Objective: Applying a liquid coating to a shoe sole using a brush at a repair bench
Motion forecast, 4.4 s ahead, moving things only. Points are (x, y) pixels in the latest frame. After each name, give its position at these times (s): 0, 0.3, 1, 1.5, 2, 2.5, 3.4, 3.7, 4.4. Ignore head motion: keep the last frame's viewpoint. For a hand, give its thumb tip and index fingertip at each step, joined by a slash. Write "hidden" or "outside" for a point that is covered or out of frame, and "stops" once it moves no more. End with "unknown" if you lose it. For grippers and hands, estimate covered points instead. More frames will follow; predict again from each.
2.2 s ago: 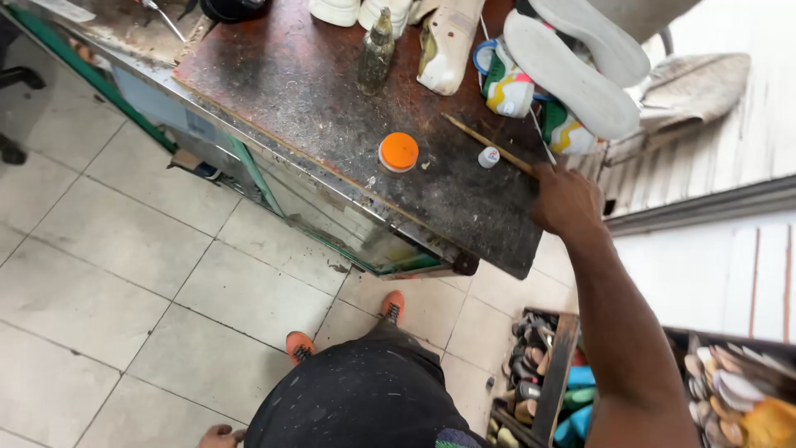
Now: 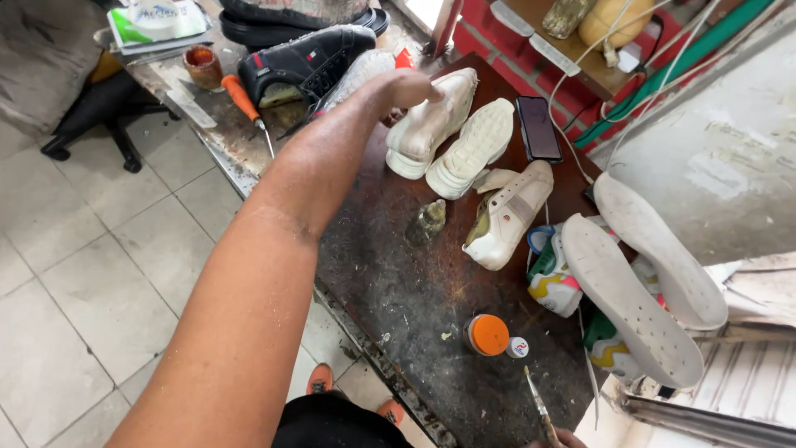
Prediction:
long wooden paintbrush: hidden (544, 423) (596, 292) (520, 181) (483, 156) (658, 231) (502, 282) (496, 322) (501, 333)
cream sneaker without sole: (432, 115) (442, 120) (308, 90) (62, 277) (88, 329) (192, 322) (341, 324) (370, 277) (363, 283)
orange jar lid: (489, 333) (489, 333) (489, 333) (489, 333) (489, 333) (489, 333) (490, 334) (493, 372) (500, 383)
small white-rimmed jar: (480, 336) (480, 336) (480, 336) (480, 336) (480, 336) (480, 336) (478, 337) (482, 378) (491, 388)
left hand: (440, 95)/(431, 95) (452, 111)/(430, 108) (269, 38)/(276, 55) (0, 300)/(80, 245) (38, 386)/(96, 347) (142, 327)/(199, 303) (346, 340)/(327, 287) (379, 277)/(359, 243) outside/(453, 383)

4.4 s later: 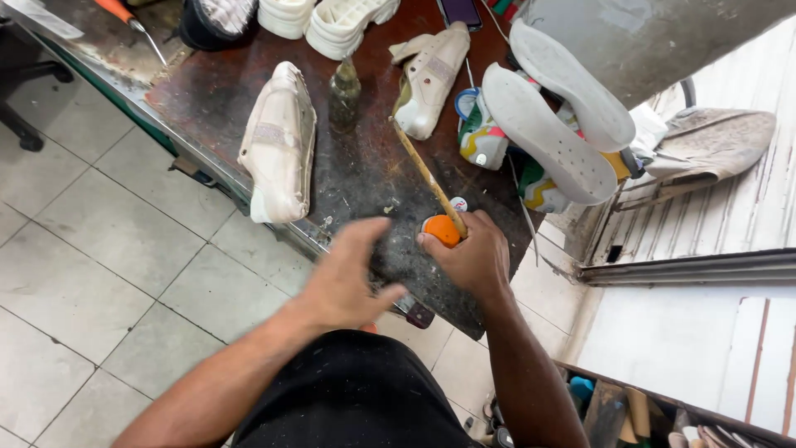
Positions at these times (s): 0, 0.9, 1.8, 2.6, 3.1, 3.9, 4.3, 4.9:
long wooden paintbrush: (432, 182) (517, 196) (559, 301) (557, 256) (569, 254) (478, 317) (414, 361) (355, 400)
cream sneaker without sole: (279, 144) (279, 144) (275, 148) (234, 170) (250, 265) (309, 362) (291, 396) (252, 418)
orange jar lid: (440, 230) (492, 234) (485, 231) stops
small white-rimmed jar: (433, 236) (443, 246) (449, 242) stops
left hand: (397, 291)/(387, 222) (440, 270)/(444, 208) (259, 125)/(240, 145) (228, 177)/(225, 138) (224, 248)/(234, 231) (286, 376)/(278, 333) (259, 419)/(257, 360) (216, 438)/(216, 391)
right hand: (422, 240)/(448, 221) (487, 251)/(498, 224) (517, 295)/(539, 280) (456, 238)/(456, 229) (501, 242)/(512, 238) (547, 239)/(539, 228) (381, 384)/(377, 364) (299, 442)/(314, 421)

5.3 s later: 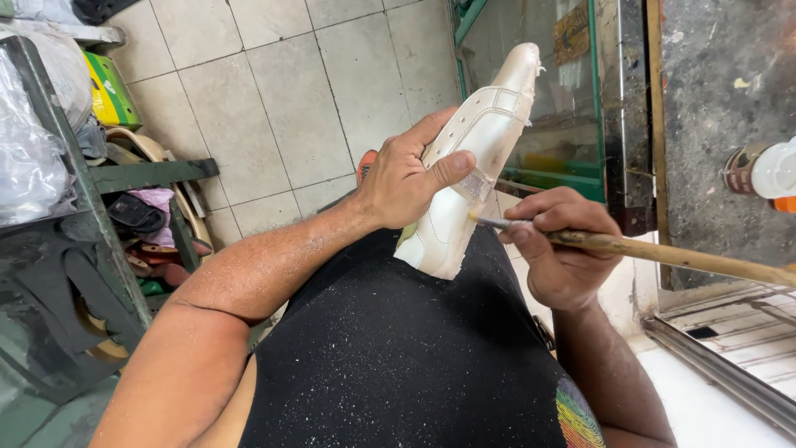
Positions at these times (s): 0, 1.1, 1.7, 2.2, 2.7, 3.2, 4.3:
long wooden paintbrush: (634, 248) (660, 225) (682, 213) (659, 210) (651, 260) (636, 309) (664, 186)
cream sneaker without sole: (470, 165) (493, 171) (506, 163) (508, 155) (492, 152) (480, 162) (479, 164)
left hand: (471, 153)/(471, 111) (496, 163)/(487, 117) (507, 154)/(502, 110) (513, 141)/(504, 103) (499, 136)/(481, 102) (488, 135)/(477, 113) (472, 136)/(488, 119)
right hand: (519, 219)/(548, 222) (547, 228)/(585, 222) (557, 205)/(592, 203) (535, 222)/(566, 217) (525, 259)/(537, 259) (510, 266)/(530, 269) (542, 186)/(572, 186)

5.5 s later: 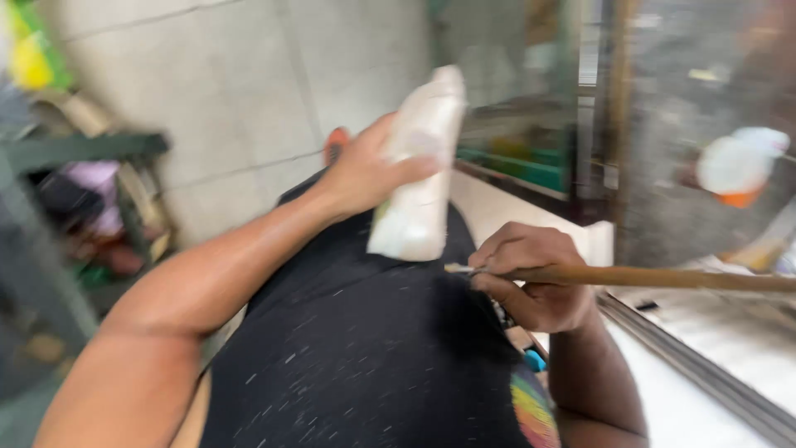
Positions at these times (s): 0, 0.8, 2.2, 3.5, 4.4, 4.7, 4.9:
long wooden paintbrush: (628, 277) outside (619, 184) (609, 190) (604, 264) (609, 231) (611, 186)
left hand: (435, 163)/(417, 120) (427, 137)/(416, 124) (440, 153)/(416, 125) (442, 159)/(415, 124) (446, 154)/(417, 129) (441, 153)/(413, 124) (446, 158)/(416, 121)
right hand: (486, 271)/(503, 275) (792, 169)/outside (497, 198)/(522, 189) (490, 203)/(520, 187) (472, 246)/(492, 247) (483, 219)/(513, 211) (488, 193)/(513, 182)

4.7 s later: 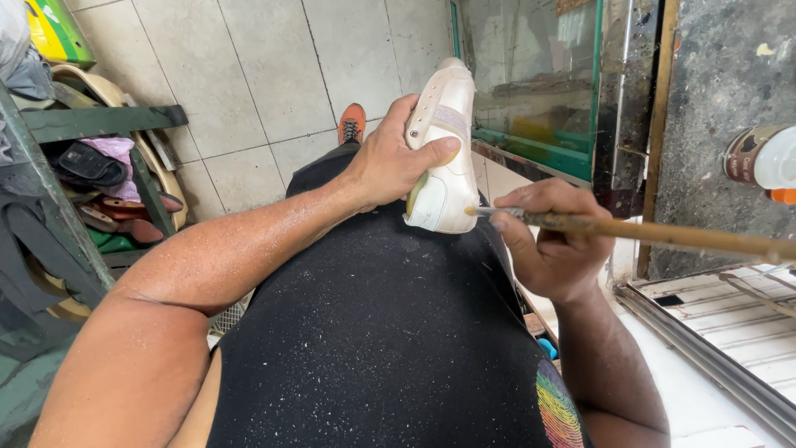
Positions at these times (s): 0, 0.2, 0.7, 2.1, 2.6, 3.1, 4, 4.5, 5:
long wooden paintbrush: (634, 231) (641, 180) (643, 155) outside outside outside outside outside outside
cream sneaker without sole: (442, 149) (442, 152) (446, 151) (614, 101) (669, 114) (639, 71) (652, 96) (699, 142) (707, 133)
left hand: (453, 138)/(425, 104) (457, 143)/(427, 101) (458, 148)/(434, 100) (551, 151)/(611, 42) (602, 127)/(714, 73) (621, 120)/(662, 19) (628, 116)/(683, 49) (664, 146)/(743, 110) (652, 134)/(743, 108)
right hand: (494, 212)/(528, 204) (501, 183)/(530, 172) (508, 157)/(534, 151) (738, 173)/(756, 176) (776, 174)/outside outside outside outside outside

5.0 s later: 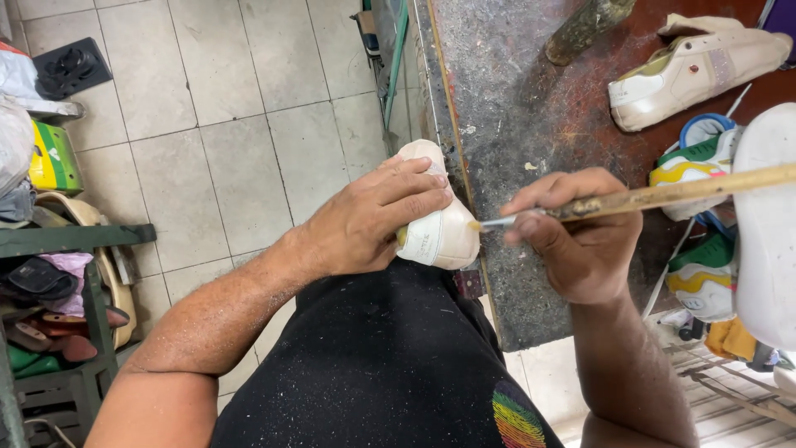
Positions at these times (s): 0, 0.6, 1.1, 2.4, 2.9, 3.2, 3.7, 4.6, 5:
long wooden paintbrush: (634, 200) (634, 225) (634, 265) (651, 234) (617, 193) (602, 173) (614, 188) (607, 233) (647, 276)
cream sneaker without sole: (435, 214) (443, 212) (446, 217) (445, 216) (421, 200) (420, 202) (413, 210) (422, 212) (417, 204)
left hand: (405, 217)/(446, 196) (423, 216)/(454, 187) (428, 241)/(452, 184) (429, 242)/(450, 180) (408, 224)/(443, 205) (407, 234)/(440, 216) (399, 217)/(424, 183) (408, 243)/(428, 176) (424, 229)/(445, 145)
right hand: (521, 220)/(552, 203) (518, 230)/(551, 216) (511, 246)/(544, 243) (515, 229)/(563, 215) (498, 222)/(535, 201) (491, 199)/(522, 186) (508, 218)/(540, 198) (485, 226)/(524, 218) (506, 235)/(547, 228)

